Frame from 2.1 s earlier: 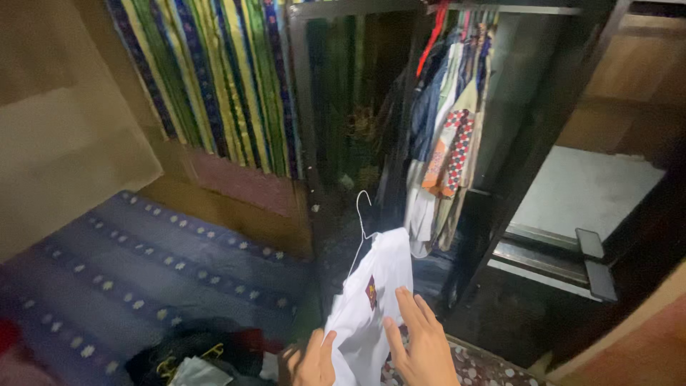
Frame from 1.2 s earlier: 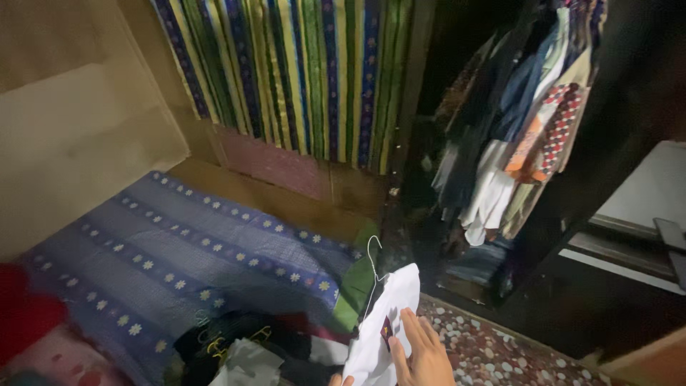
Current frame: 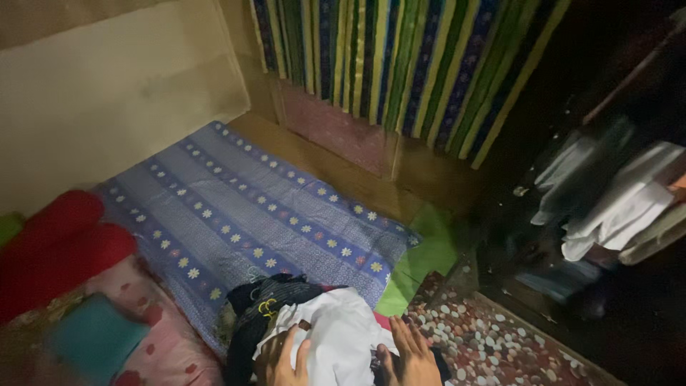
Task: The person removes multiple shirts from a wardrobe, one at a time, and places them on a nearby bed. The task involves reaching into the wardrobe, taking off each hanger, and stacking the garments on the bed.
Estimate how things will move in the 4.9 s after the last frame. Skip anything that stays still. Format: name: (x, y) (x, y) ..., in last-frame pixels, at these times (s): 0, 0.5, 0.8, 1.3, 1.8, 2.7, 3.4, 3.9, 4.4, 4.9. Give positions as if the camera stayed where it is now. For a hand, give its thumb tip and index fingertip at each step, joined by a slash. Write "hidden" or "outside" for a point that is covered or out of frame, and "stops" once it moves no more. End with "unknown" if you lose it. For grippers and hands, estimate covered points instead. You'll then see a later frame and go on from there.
left hand: (308, 343)/(298, 326) (352, 338)/(343, 321) (384, 331)/(376, 314) (460, 313)/(453, 297) (539, 314)/(530, 299) (630, 260)/(622, 238) outside outside outside outside
right hand: (383, 347)/(395, 316) (402, 343)/(417, 312) (427, 340)/(443, 308) (505, 323)/(522, 293) (599, 326)/(621, 297) (684, 285)/outside outside outside outside outside

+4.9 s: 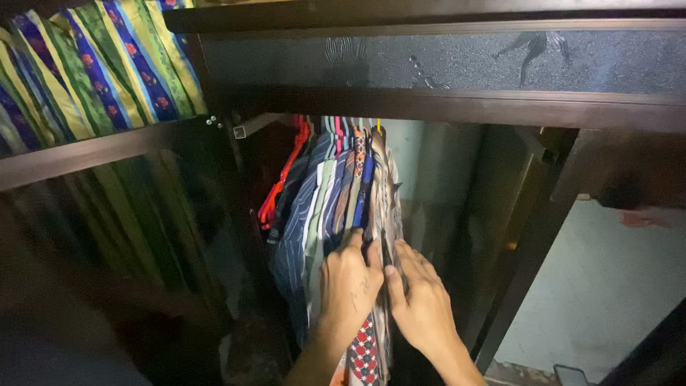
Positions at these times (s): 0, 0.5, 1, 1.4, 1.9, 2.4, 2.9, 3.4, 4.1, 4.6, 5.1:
beige striped shirt on yellow hanger: (386, 225) (385, 227) (394, 219) (404, 223) (393, 253) (360, 315) (334, 381) outside outside outside outside
left hand: (374, 243)/(363, 235) (380, 218)/(368, 230) (385, 211)/(377, 223) (391, 208)/(380, 213) (368, 254)/(363, 256) (311, 337)/(309, 336) outside outside outside outside outside
right hand: (391, 270)/(400, 245) (401, 252)/(405, 231) (399, 251)/(402, 226) (404, 252)/(405, 227) (401, 286)/(400, 258) (382, 348)/(393, 311) outside/(369, 369) outside outside outside outside

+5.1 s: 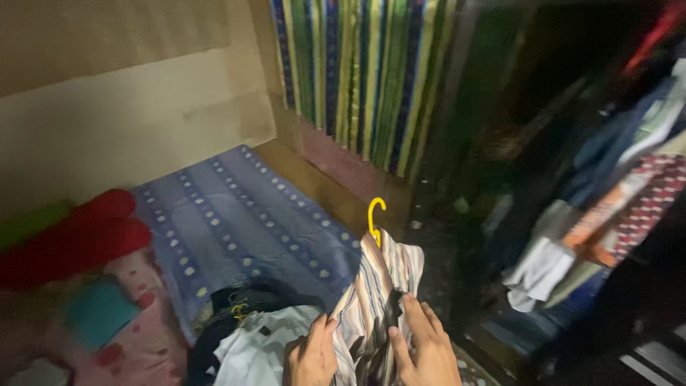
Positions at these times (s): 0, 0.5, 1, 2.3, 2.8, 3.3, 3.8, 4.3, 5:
beige striped shirt on yellow hanger: (375, 311) (336, 312) (307, 316) (265, 339) (265, 339) (265, 339) hidden hidden hidden
left hand: (332, 325)/(327, 317) (296, 337)/(292, 329) (267, 327)/(269, 326) (275, 340)/(269, 327) (321, 333)/(313, 317) (402, 332)/(394, 314) (479, 326)/(472, 308) (531, 309)/(522, 288) (602, 254)/(590, 237)
right hand: (395, 330)/(408, 298) (346, 330)/(358, 298) (319, 327)/(330, 299) (314, 347)/(322, 317) (347, 338)/(359, 306) (429, 338)/(447, 306) (517, 345)/(542, 314) (570, 330)/(598, 306) (638, 274)/(669, 258)

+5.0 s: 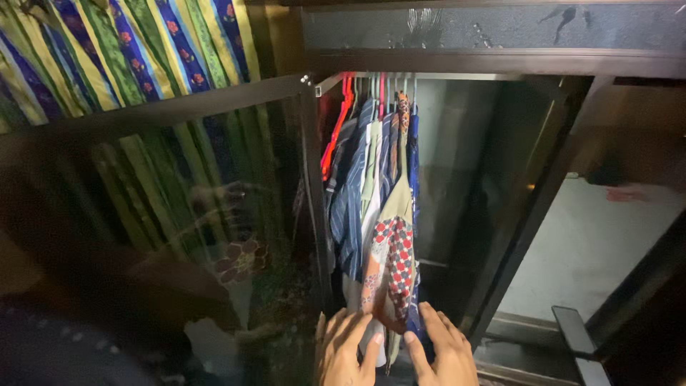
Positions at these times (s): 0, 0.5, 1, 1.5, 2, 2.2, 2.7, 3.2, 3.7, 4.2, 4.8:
blue batik shirt on light blue hanger: (415, 220) (415, 220) (415, 220) (415, 220) (425, 190) (425, 188) (429, 182) (428, 214) (405, 258) (361, 306) (332, 367)
left hand: (376, 332)/(366, 312) (407, 272)/(391, 260) (435, 225)/(422, 213) (439, 190)/(430, 180) (436, 153)/(425, 164) (428, 164)/(424, 163) (433, 148)/(426, 159) (429, 195)/(421, 204) (386, 260)/(377, 274) (324, 320)/(315, 334) outside
right hand: (411, 336)/(427, 303) (434, 277)/(442, 252) (450, 243)/(455, 221) (456, 224)/(458, 202) (458, 212)/(461, 192) (458, 212)/(461, 193) (458, 215)/(463, 197) (462, 238)/(469, 213) (434, 273)/(441, 244) (373, 329)/(387, 292) (349, 380)/(368, 339)

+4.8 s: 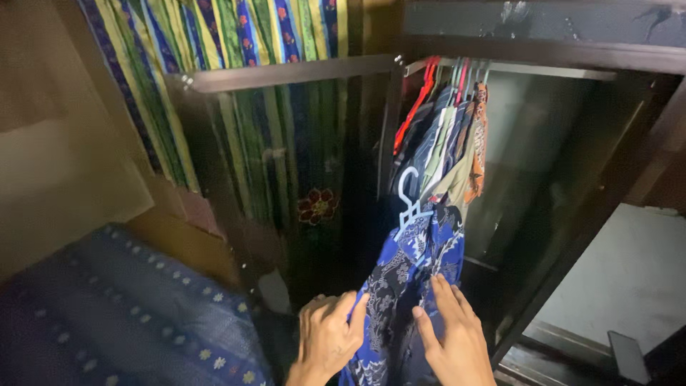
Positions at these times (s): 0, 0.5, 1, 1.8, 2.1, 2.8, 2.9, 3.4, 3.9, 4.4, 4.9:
blue batik shirt on light blue hanger: (405, 295) (352, 334) outside outside outside outside outside stops
left hand: (365, 298)/(355, 308) (297, 361)/(292, 368) outside outside outside outside outside outside outside outside outside
right hand: (419, 309)/(439, 280) (368, 349)/(385, 310) outside/(309, 360) outside outside outside outside outside outside outside/(319, 382) outside/(374, 362)

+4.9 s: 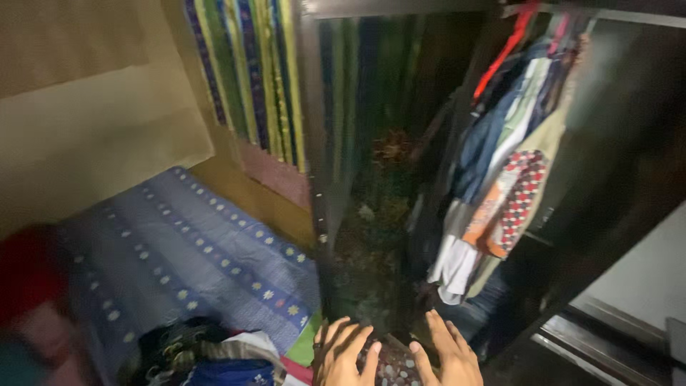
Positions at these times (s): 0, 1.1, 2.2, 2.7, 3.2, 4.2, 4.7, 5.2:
khaki shirt with orange and red pattern on hanger: (514, 204) (514, 204) (514, 204) (519, 183) (528, 184) (530, 196) (517, 217) (498, 246)
left hand: (375, 348)/(368, 330) (491, 239)/(484, 226) (594, 125)/(585, 112) (602, 117)/(586, 122) (610, 117)/(601, 118) (593, 135)/(575, 146) (547, 172)/(528, 187) (500, 215)/(483, 224)
right hand: (416, 346)/(431, 311) (540, 250)/(564, 229) (616, 171)/(629, 155) (620, 164)/(634, 148) (622, 161)/(637, 144) (633, 163)/(652, 146) (588, 199)/(612, 181) (551, 238)/(577, 219)

